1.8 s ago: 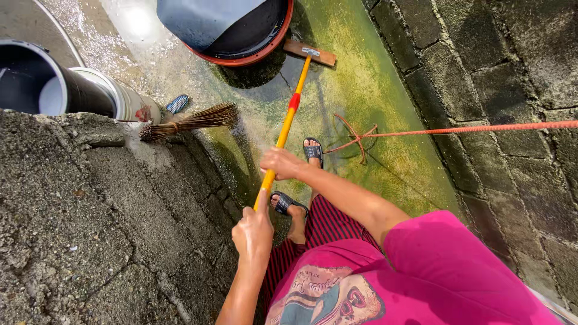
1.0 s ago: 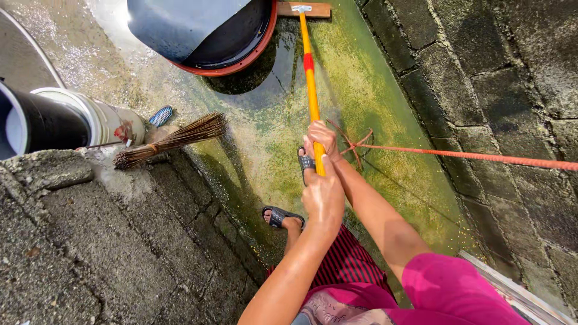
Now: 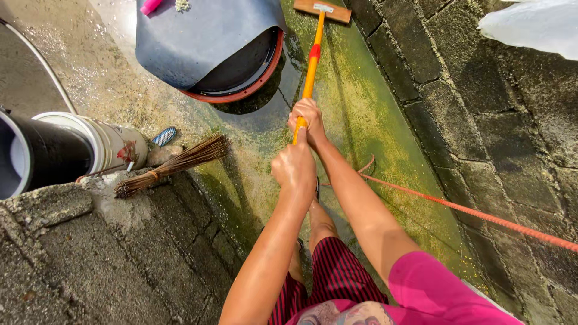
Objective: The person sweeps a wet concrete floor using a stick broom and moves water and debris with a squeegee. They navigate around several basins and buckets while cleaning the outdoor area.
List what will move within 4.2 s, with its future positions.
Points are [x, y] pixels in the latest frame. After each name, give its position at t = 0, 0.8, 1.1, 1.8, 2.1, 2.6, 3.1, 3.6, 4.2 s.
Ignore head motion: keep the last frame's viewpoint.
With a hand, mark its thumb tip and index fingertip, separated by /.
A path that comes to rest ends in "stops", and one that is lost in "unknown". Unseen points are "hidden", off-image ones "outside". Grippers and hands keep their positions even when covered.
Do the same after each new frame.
floor squeegee with yellow handle and wooden head: [312, 65] [290, 126] [311, 129] [339, 87] [329, 78] [316, 47] [318, 40] [309, 45] [281, 107]
left hand: [299, 146]/[299, 126] [273, 234]/[271, 199] [323, 199]/[319, 196] [350, 181]/[346, 174] [355, 180]/[344, 166] [326, 140]/[316, 118] [328, 124]/[320, 108] [308, 119]/[305, 116] [235, 192]/[237, 179]
right hand: [290, 113]/[300, 117] [268, 190]/[277, 191] [297, 162]/[310, 170] [329, 143]/[336, 146] [327, 150]/[340, 156] [306, 118]/[315, 119] [308, 112]/[317, 114] [290, 105]/[303, 108] [234, 158]/[244, 163]

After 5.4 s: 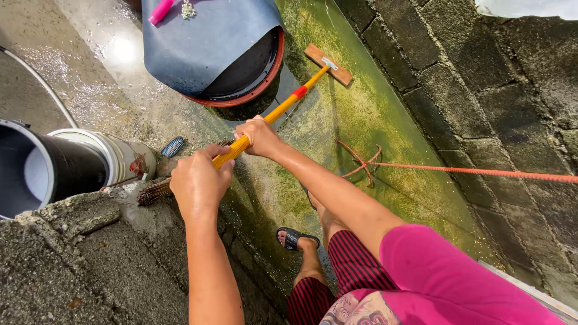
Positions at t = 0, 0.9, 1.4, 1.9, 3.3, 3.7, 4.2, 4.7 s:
floor squeegee with yellow handle and wooden head: [291, 100] [291, 112] [284, 133] [302, 167] [353, 168] [349, 81] [354, 17] outside
left hand: [232, 160]/[224, 145] [254, 214]/[245, 195] [271, 241]/[261, 226] [306, 259]/[292, 238] [375, 259]/[362, 244] [366, 162]/[354, 151] [387, 83]/[373, 76] [391, 26]/[374, 23]
right hand: [240, 140]/[244, 137] [255, 184]/[264, 181] [269, 201]/[271, 196] [284, 237]/[295, 233] [350, 241]/[357, 240] [335, 146]/[343, 143] [359, 94]/[370, 94] [351, 43]/[360, 46]

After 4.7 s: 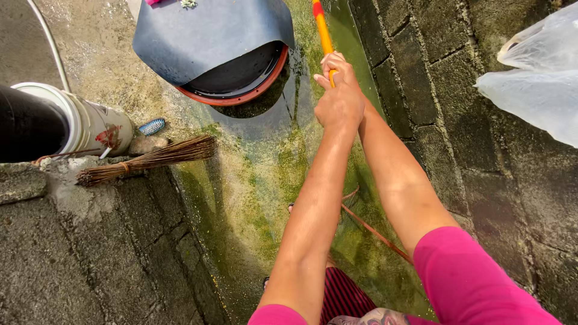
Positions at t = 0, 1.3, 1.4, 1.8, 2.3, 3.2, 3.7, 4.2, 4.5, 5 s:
floor squeegee with yellow handle and wooden head: [321, 18] outside outside outside outside outside outside outside outside outside
left hand: [351, 96]/[338, 87] outside outside outside [259, 11]/outside outside outside outside outside outside
right hand: [317, 97]/[326, 103] outside outside outside outside outside outside outside outside outside

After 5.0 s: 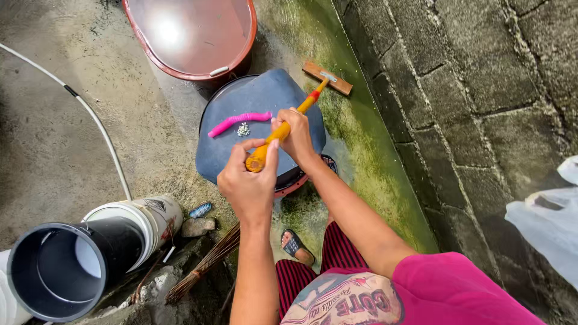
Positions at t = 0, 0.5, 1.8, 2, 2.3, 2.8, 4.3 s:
floor squeegee with yellow handle and wooden head: [308, 102] [326, 180] outside outside outside outside outside
left hand: [273, 145]/[260, 146] [244, 225]/[247, 244] outside outside outside outside outside
right hand: [273, 121]/[283, 127] [280, 180]/[290, 186] outside outside outside outside outside

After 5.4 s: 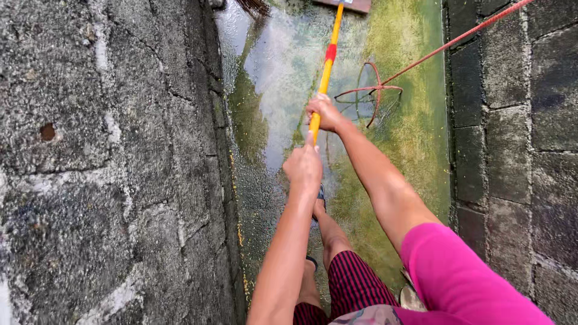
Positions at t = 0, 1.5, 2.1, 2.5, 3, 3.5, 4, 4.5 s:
floor squeegee with yellow handle and wooden head: [328, 65] outside outside [340, 18] [318, 110] [313, 79] [315, 42] [337, 38]
left hand: [316, 142]/[309, 130] [346, 65]/[346, 55] [355, 78]/[349, 63] [308, 97]/[296, 88] [312, 218]/[301, 189] [316, 162]/[305, 149] [333, 123]/[321, 112] [378, 81]/[356, 58]
right hand: [301, 123]/[310, 120] [332, 56]/[339, 52] [339, 46]/[347, 49] [303, 87]/[312, 83] [294, 179]/[306, 176] [301, 135]/[309, 134] [312, 110]/[320, 104] [325, 97]/[337, 97]

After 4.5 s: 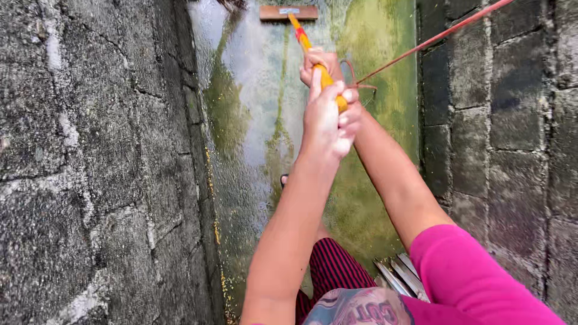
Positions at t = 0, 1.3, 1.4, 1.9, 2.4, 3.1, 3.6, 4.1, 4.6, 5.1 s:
floor squeegee with yellow handle and wooden head: [305, 43] [318, 36] [312, 35] [344, 16] outside outside outside outside outside outside
left hand: [341, 88]/[322, 64] [299, 136]/[296, 111] [299, 152]/[294, 123] [314, 111]/[314, 90] [351, 65]/[351, 63] [369, 76]/[360, 57] outside outside outside outside
right hand: [297, 100]/[308, 100] [293, 101]/[299, 99] [293, 108]/[298, 106] [313, 78]/[320, 78] [344, 33]/[351, 32] [347, 37]/[356, 46] outside outside outside outside

